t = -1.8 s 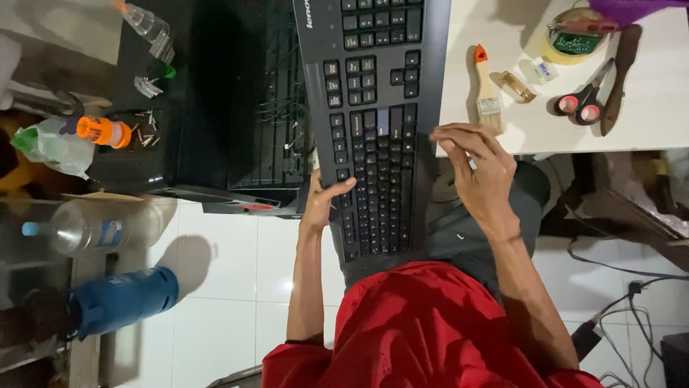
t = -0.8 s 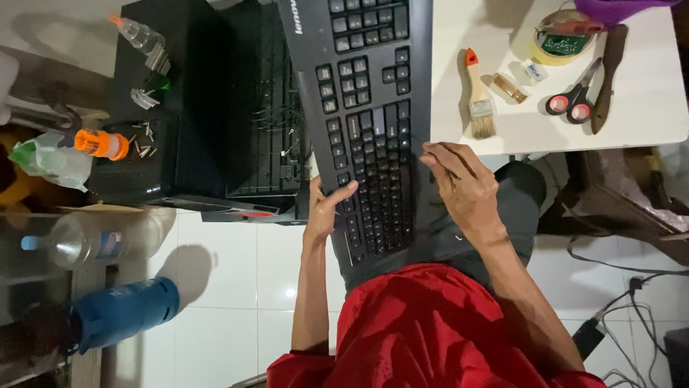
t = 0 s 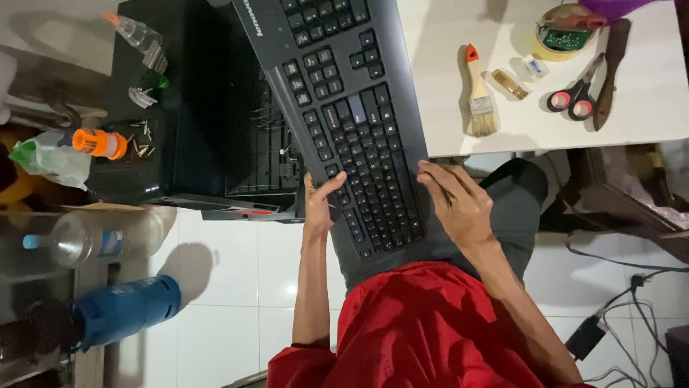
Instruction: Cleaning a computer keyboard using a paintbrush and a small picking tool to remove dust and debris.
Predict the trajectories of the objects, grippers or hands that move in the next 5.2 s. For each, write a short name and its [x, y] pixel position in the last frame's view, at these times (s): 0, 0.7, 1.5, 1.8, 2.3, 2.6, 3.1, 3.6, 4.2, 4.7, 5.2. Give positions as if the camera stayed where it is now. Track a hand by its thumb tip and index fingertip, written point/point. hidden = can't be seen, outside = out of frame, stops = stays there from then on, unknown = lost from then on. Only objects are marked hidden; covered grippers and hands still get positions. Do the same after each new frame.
black Lenovo keyboard: [346, 113] [356, 108] [348, 103] [361, 108] [377, 111] [387, 118] [389, 118] [372, 119] [376, 121] [362, 116] [355, 113]
thin metal picking tool: [431, 178] [446, 166] [406, 179] [406, 174] [402, 151] [406, 137] [431, 122] [453, 129] [425, 118] [436, 114] [453, 140]
left hand: [346, 176]/[331, 167] [347, 162]/[340, 155] [304, 137]/[305, 138] [311, 156]/[335, 146] [327, 157]/[333, 163] [334, 161]/[335, 182] [339, 166]/[349, 171] [327, 163]/[333, 162] [327, 169]/[331, 195] [320, 162]/[328, 182] [316, 148]/[320, 154]
right hand: [421, 170]/[421, 162] [427, 164]/[426, 157] [397, 162]/[401, 172] [398, 171]/[394, 163] [394, 147]/[391, 139] [396, 126]/[394, 120] [420, 124]/[414, 117] [445, 125]/[444, 119] [423, 126]/[422, 121] [439, 128]/[432, 114] [447, 132]/[437, 130]

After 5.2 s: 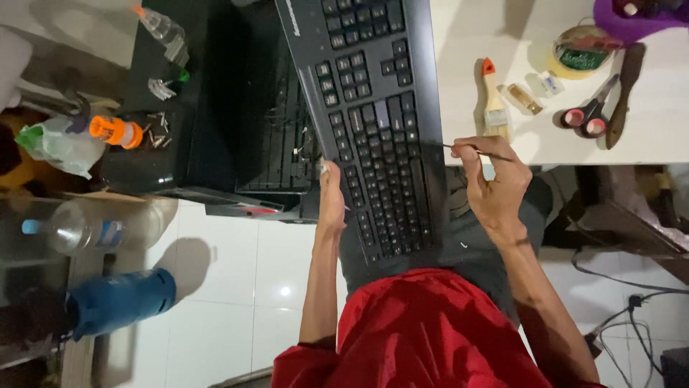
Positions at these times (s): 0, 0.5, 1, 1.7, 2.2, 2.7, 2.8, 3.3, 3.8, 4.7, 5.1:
black Lenovo keyboard: [371, 119] [363, 110] [370, 112] [356, 99] [350, 100] [328, 76] [322, 78] [336, 94] [339, 95] [340, 101] [340, 93]
thin metal picking tool: [472, 150] [445, 167] [419, 150] [437, 167] [427, 165] [437, 176] [435, 182] [422, 153] [423, 155] [437, 164] [441, 173]
left hand: [332, 150]/[333, 157] [323, 144]/[322, 156] [325, 159]/[340, 171] [310, 144]/[338, 135] [309, 140]/[311, 143] [289, 125]/[297, 132] [284, 124]/[298, 122] [299, 137]/[307, 150] [308, 141]/[309, 157] [306, 136]/[307, 151] [299, 134]/[305, 142]
right hand: [466, 142]/[457, 139] [438, 157]/[438, 157] [421, 156]/[426, 156] [436, 167]/[435, 159] [420, 165]/[422, 156] [438, 183]/[439, 163] [436, 189]/[437, 173] [415, 157]/[418, 152] [416, 156]/[418, 148] [427, 159]/[427, 146] [431, 166]/[430, 154]

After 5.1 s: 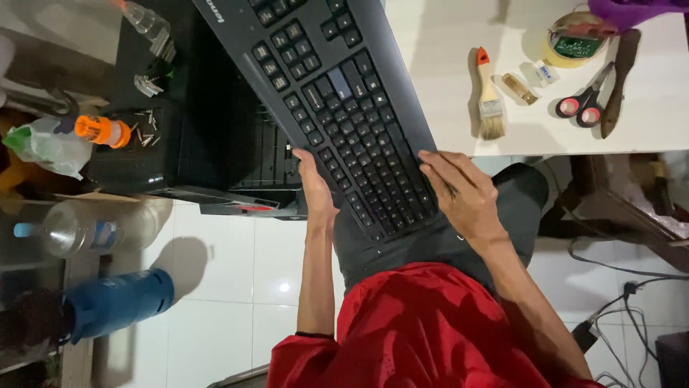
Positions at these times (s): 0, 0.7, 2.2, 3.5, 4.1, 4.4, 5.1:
black Lenovo keyboard: [333, 93] [323, 94] [312, 86] [328, 84] [325, 81] [320, 75] [296, 56]
thin metal picking tool: [436, 172] [430, 168] [445, 190] [442, 163] [445, 166] [431, 180] [478, 107]
wooden paintbrush with orange tip: [489, 94] [489, 94] [489, 94] [489, 94] [489, 94] [489, 94] [489, 66]
left hand: [292, 136]/[299, 143] [289, 138]/[298, 148] [276, 134]/[286, 134] [285, 127]/[295, 119] [284, 132]/[297, 120] [309, 131]/[304, 122] [309, 118]/[311, 110]
right hand: [426, 165]/[424, 153] [416, 169]/[414, 158] [444, 190]/[444, 173] [433, 159]/[432, 154] [445, 159]/[433, 166] [431, 173]/[427, 176] [462, 91]/[494, 66]

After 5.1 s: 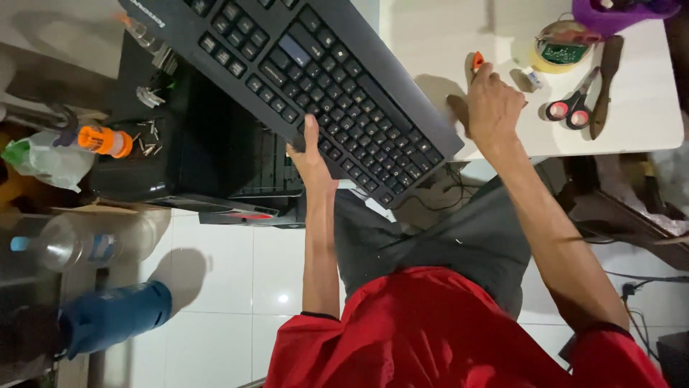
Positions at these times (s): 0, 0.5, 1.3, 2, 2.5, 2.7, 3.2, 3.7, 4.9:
black Lenovo keyboard: [295, 67] [287, 63] [311, 38] [314, 19] [307, 19] [299, 21] [297, 23] [288, 27] [340, 39]
thin metal picking tool: [470, 112] [491, 77] hidden hidden hidden hidden hidden hidden [484, 80]
wooden paintbrush with orange tip: [478, 73] [484, 89] [418, 111] [428, 98] [440, 107] [458, 99] [450, 103] [511, 78] [481, 92]
left hand: [308, 125]/[310, 118] [301, 111]/[295, 110] [320, 82]/[307, 96] [327, 74]/[328, 82] [320, 71]/[315, 81] [314, 68]/[309, 83] [314, 70]/[308, 79] [315, 71]/[302, 84] [342, 47]/[360, 21]
right hand: [453, 99]/[483, 74] [483, 104]/[503, 93] [414, 108]/[431, 109] [420, 98]/[436, 106] [437, 107]/[456, 106] [444, 100]/[451, 92] [431, 104]/[444, 102] [490, 84]/[493, 85] [474, 88]/[503, 87]

